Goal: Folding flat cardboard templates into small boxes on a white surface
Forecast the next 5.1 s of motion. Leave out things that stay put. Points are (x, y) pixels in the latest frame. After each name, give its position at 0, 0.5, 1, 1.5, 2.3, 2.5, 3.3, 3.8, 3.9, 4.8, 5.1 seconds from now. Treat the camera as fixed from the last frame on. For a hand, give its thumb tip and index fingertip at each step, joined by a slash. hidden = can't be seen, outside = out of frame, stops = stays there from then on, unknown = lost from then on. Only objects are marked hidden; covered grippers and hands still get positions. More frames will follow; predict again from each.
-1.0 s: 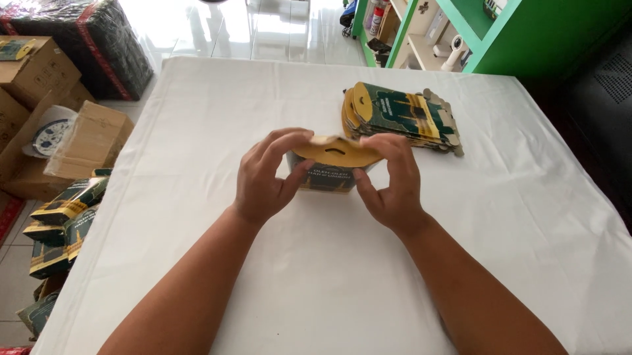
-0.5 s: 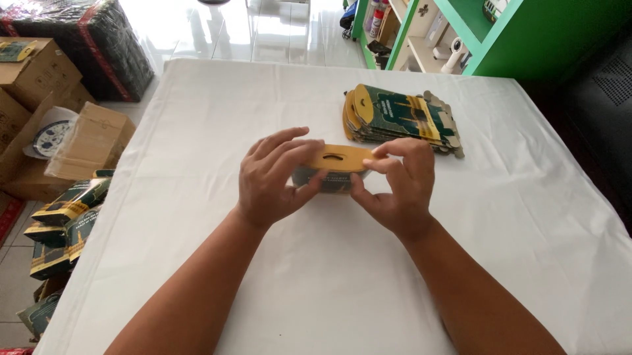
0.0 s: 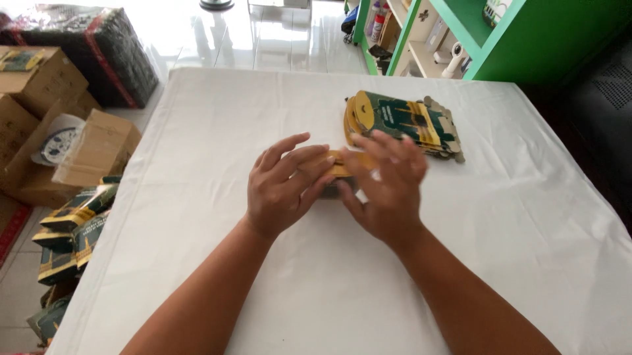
green and yellow cardboard box: (339, 173) (334, 176) (100, 169) (85, 209) stops
green and yellow cardboard box: (403, 119) (403, 119) (403, 119) (403, 119) (404, 115) (402, 118) (333, 142) (351, 155) (351, 157) (328, 151) (338, 157)
left hand: (333, 173)/(334, 161) (322, 201)/(305, 150) (31, 195)/(3, 184) (124, 164)/(111, 148) (332, 180)/(328, 164) (331, 175)/(328, 160) (307, 143)/(303, 131) (342, 164)/(330, 146) (341, 165)/(328, 147) (342, 177)/(295, 116) (336, 191)/(294, 128)
right hand: (340, 180)/(342, 149) (342, 190)/(374, 141) (324, 211)/(319, 191) (316, 207)/(317, 192) (410, 147)/(406, 130) (410, 147)/(404, 141) (361, 165)/(389, 126) (376, 165)/(374, 142) (373, 164)/(369, 145) (366, 178)/(387, 137) (358, 175)/(354, 151)

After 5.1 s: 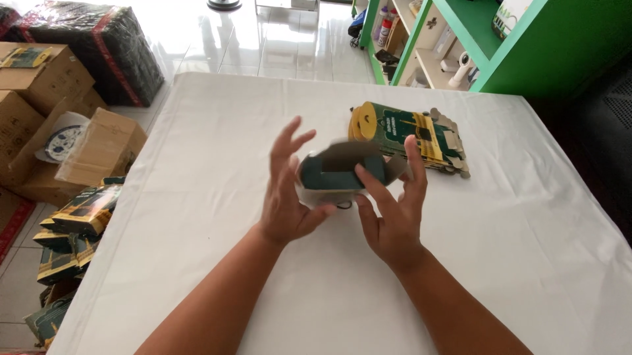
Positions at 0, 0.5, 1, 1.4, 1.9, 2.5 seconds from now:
green and yellow cardboard box: (341, 177) (344, 179) (336, 167) (361, 157) stops
left hand: (337, 214)/(297, 153) (320, 187)/(334, 174) (332, 178)/(343, 166) (355, 212)/(359, 184) (352, 200)/(349, 184) (355, 203)/(354, 190)
right hand: (360, 195)/(357, 170) (378, 190)/(366, 183) (366, 199)/(359, 184) (354, 209)/(373, 182) (361, 194)/(362, 185) (357, 204)/(358, 193)

